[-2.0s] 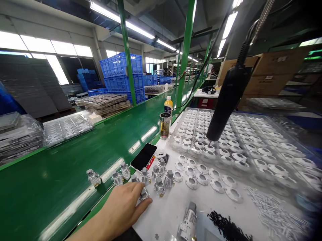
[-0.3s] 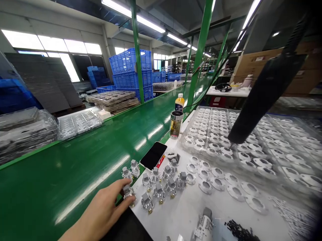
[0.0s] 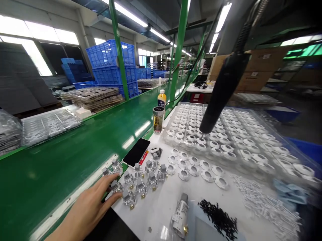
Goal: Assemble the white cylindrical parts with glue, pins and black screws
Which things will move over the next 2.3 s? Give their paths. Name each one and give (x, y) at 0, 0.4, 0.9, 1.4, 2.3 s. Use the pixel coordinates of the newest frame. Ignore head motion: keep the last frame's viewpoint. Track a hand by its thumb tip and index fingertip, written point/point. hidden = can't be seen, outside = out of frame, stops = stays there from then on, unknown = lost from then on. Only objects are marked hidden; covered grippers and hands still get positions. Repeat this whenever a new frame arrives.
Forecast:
white cylindrical assembly: (181, 216) (181, 216) (185, 217) (186, 222) (189, 232)

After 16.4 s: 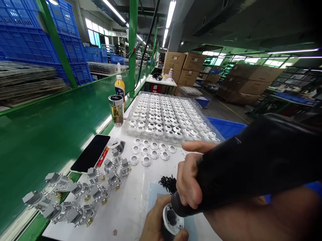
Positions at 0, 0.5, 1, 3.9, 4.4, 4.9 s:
white cylindrical assembly: hidden hidden (158, 217) (170, 227) (169, 227) (164, 221)
black electric screwdriver: hidden (254, 168) (226, 183) (246, 192) (231, 187) (252, 180)
white ring cap: hidden hidden (159, 211) (171, 223) (171, 222) (167, 212)

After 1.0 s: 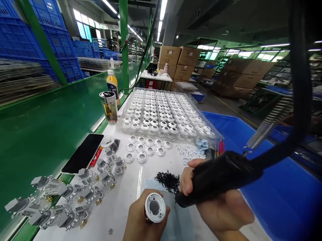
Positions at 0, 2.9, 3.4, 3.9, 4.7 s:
white cylindrical assembly: (153, 213) (165, 222) (164, 222) (160, 217) (154, 216)
black electric screwdriver: (219, 177) (239, 188) (222, 186) (244, 173) (230, 174)
white ring cap: (155, 208) (166, 218) (166, 217) (163, 207) (156, 210)
left hand: (166, 209)/(161, 201) (181, 219)/(175, 206) (178, 212)/(174, 209) (164, 218)/(156, 185) (166, 209)/(164, 206)
right hand: (250, 194)/(192, 162) (277, 163)/(208, 166) (219, 165)/(189, 159) (291, 191)/(211, 156) (256, 190)/(198, 159)

